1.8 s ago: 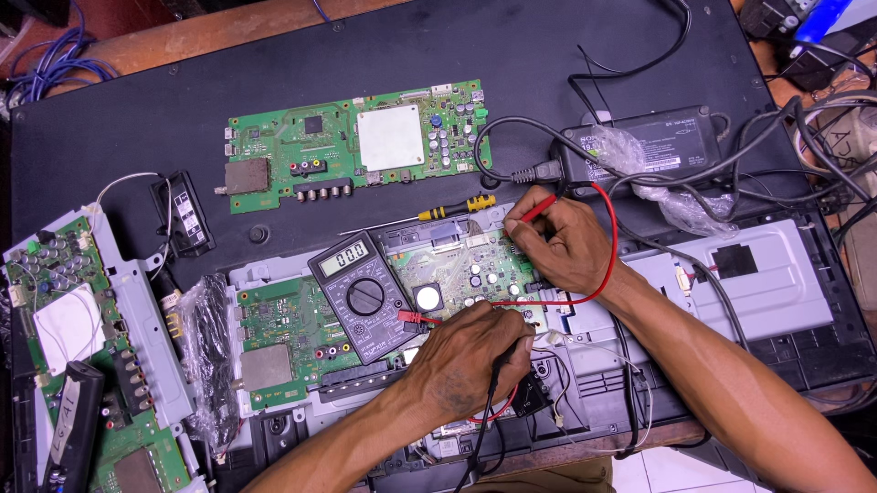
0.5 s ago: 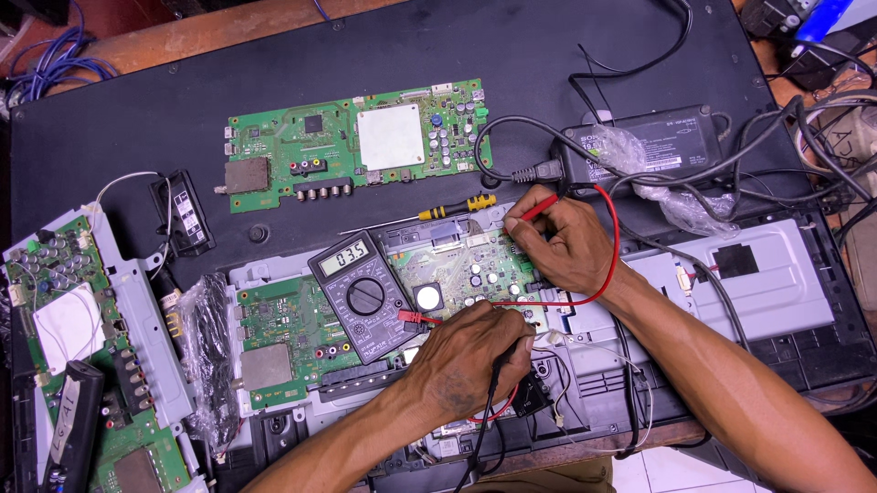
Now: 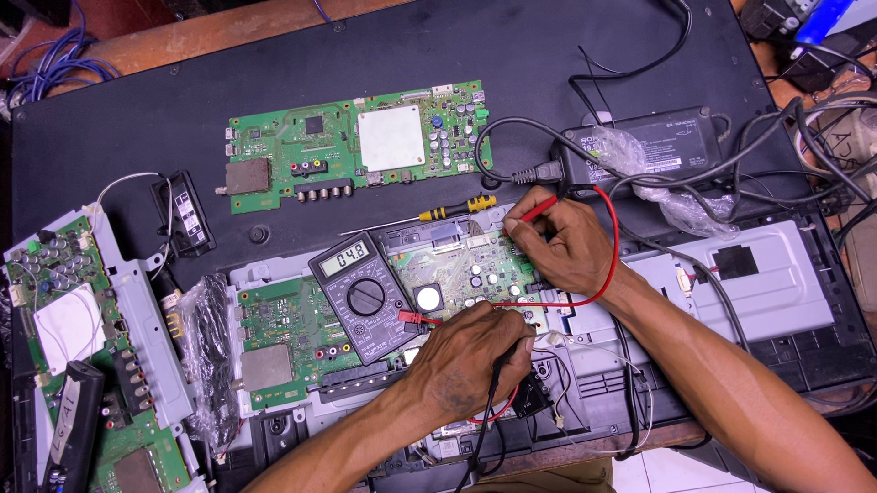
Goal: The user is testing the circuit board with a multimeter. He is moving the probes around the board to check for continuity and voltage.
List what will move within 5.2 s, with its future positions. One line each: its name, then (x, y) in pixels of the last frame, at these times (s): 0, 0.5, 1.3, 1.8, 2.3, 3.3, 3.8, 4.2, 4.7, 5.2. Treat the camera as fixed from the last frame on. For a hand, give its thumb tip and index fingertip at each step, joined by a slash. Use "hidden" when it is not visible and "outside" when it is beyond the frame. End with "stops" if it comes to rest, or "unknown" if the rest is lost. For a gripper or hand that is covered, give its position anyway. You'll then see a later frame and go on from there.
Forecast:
red multimeter probe: (539, 210) (539, 209) (538, 210) (538, 210) (538, 210) (527, 230) (527, 232) (525, 232) (526, 243) (539, 281)
right hand: (509, 223)/(511, 229) (511, 222)/(513, 229) (509, 223)/(511, 230) (509, 222)/(511, 229) (509, 223)/(511, 230) (501, 248)/(504, 256) (501, 248)/(503, 257) (500, 252)/(501, 256) (499, 250)/(500, 260) (511, 279)/(490, 257)

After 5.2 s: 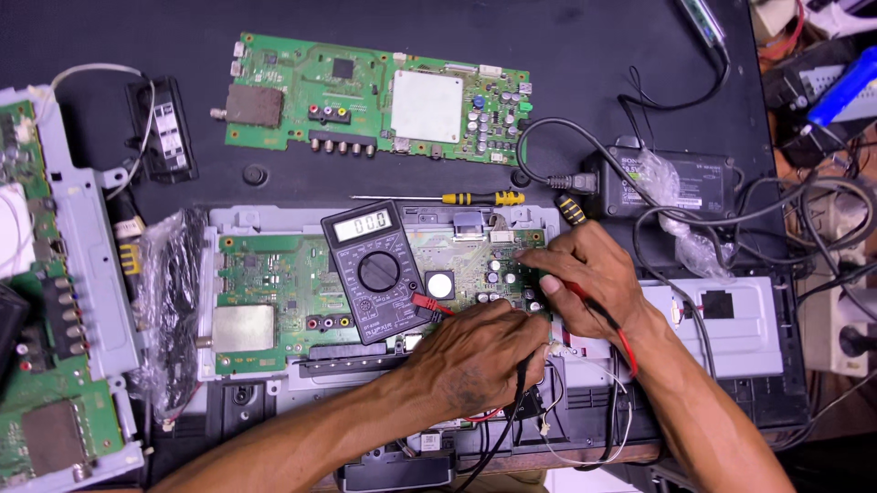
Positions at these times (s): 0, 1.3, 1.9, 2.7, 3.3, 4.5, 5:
red multimeter probe: (575, 290) (554, 293) (555, 291) (550, 298) (548, 303) (549, 297) (553, 280)
left hand: (536, 346)/(527, 345) (516, 357)/(531, 358) (523, 357)/(529, 356) (522, 355)/(528, 356) (533, 350)/(532, 330) (523, 357)/(530, 347) (520, 355)/(530, 356)
right hand: (551, 283)/(522, 255) (526, 282)/(522, 279) (528, 279)/(520, 278) (524, 280)/(519, 281) (519, 287)/(519, 284) (521, 283)/(519, 283) (524, 268)/(523, 273)

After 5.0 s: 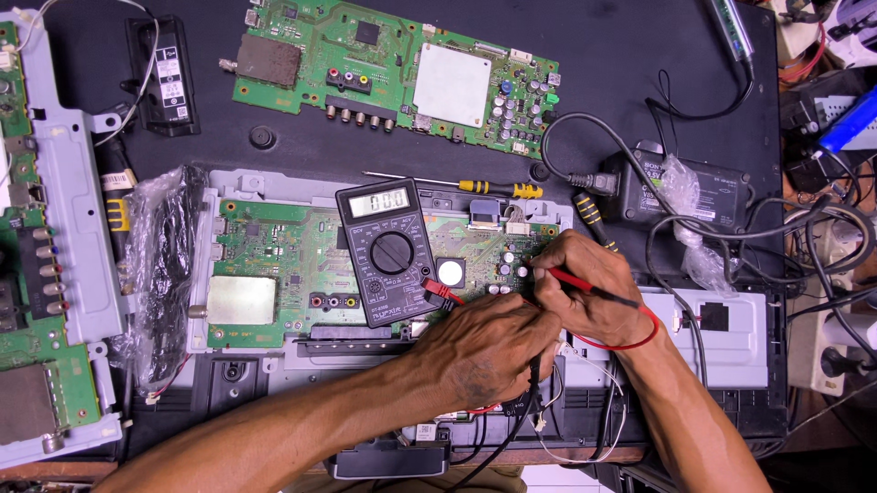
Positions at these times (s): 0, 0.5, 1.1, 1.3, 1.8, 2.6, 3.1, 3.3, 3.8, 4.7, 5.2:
red multimeter probe: (571, 281) (585, 236) (569, 228) (569, 228) (568, 224) (561, 213) (556, 211) (556, 211) (566, 214) (589, 276) (595, 300)
left hand: (529, 354)/(542, 356) (549, 346)/(540, 339) stops
right hand: (543, 266)/(540, 270) (559, 243)/(559, 250) (552, 240)/(546, 248) (550, 240)/(545, 245) (551, 238)/(545, 246) (544, 230)/(540, 246) (539, 233)/(541, 247) (540, 233)/(537, 245) (546, 234)/(545, 245) (554, 273)/(554, 265) (561, 275)/(554, 266)

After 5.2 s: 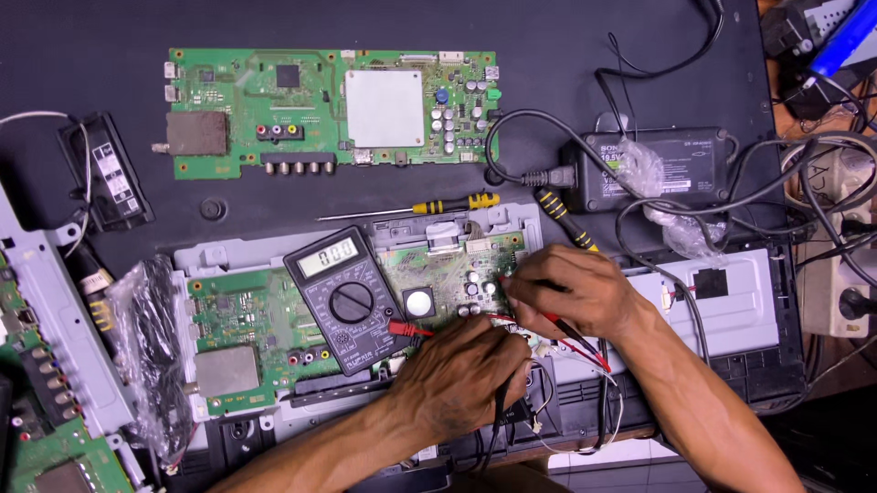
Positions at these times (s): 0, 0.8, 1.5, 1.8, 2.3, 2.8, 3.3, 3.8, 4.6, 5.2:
red multimeter probe: (552, 316) (539, 300) (543, 317) (541, 308) (544, 311) stops

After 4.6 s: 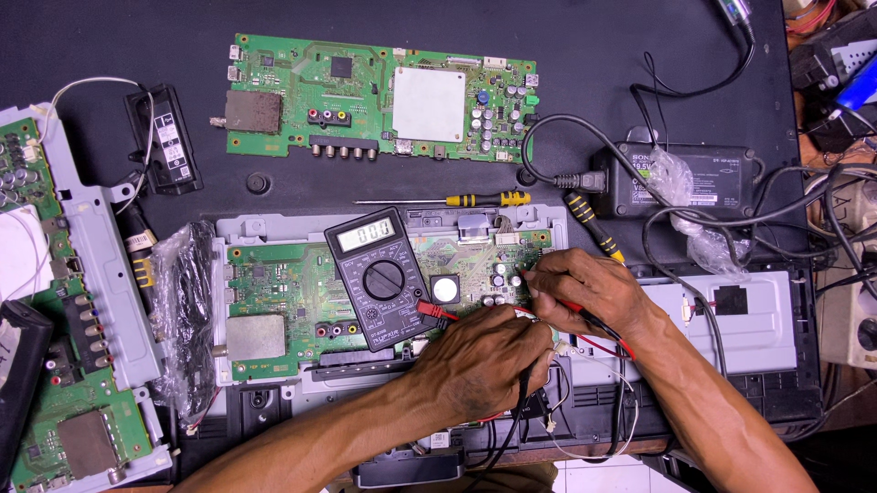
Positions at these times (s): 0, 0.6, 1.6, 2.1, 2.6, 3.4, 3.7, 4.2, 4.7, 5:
left hand: (544, 348)/(530, 352) (544, 351)/(532, 349) (545, 349)/(533, 348) (531, 362)/(531, 361) (535, 356)/(529, 352) (544, 351)/(531, 352) (544, 351)/(531, 352) (535, 357)/(530, 359) (544, 349)/(536, 345) (542, 349)/(536, 343)

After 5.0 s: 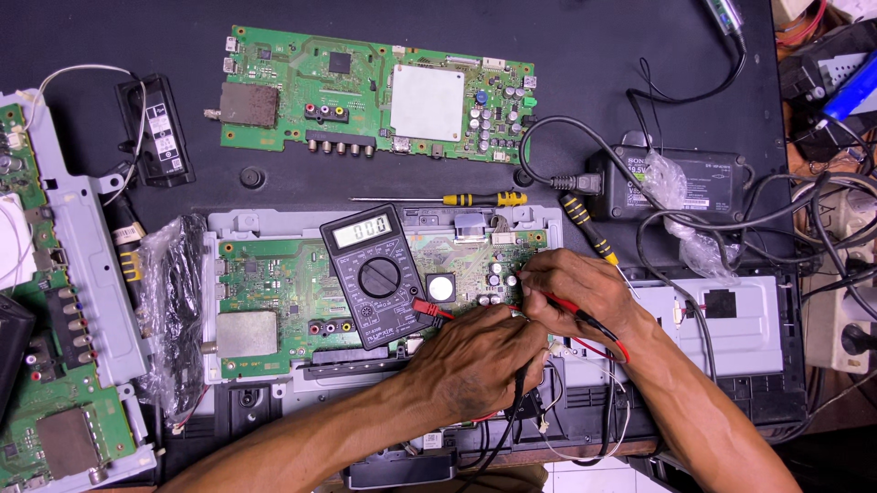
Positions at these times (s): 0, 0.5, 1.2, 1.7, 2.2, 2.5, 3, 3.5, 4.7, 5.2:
red multimeter probe: (563, 304) (562, 309) (561, 297) (561, 295) (562, 296) (577, 282) (572, 285) (579, 278) stops
right hand: (532, 285)/(529, 285) (527, 288)/(525, 285) (531, 280)/(528, 281) (531, 279)/(528, 283) (531, 282)/(528, 280) (541, 270)/(542, 274) (537, 276)/(537, 281) (552, 270)/(553, 284) stops

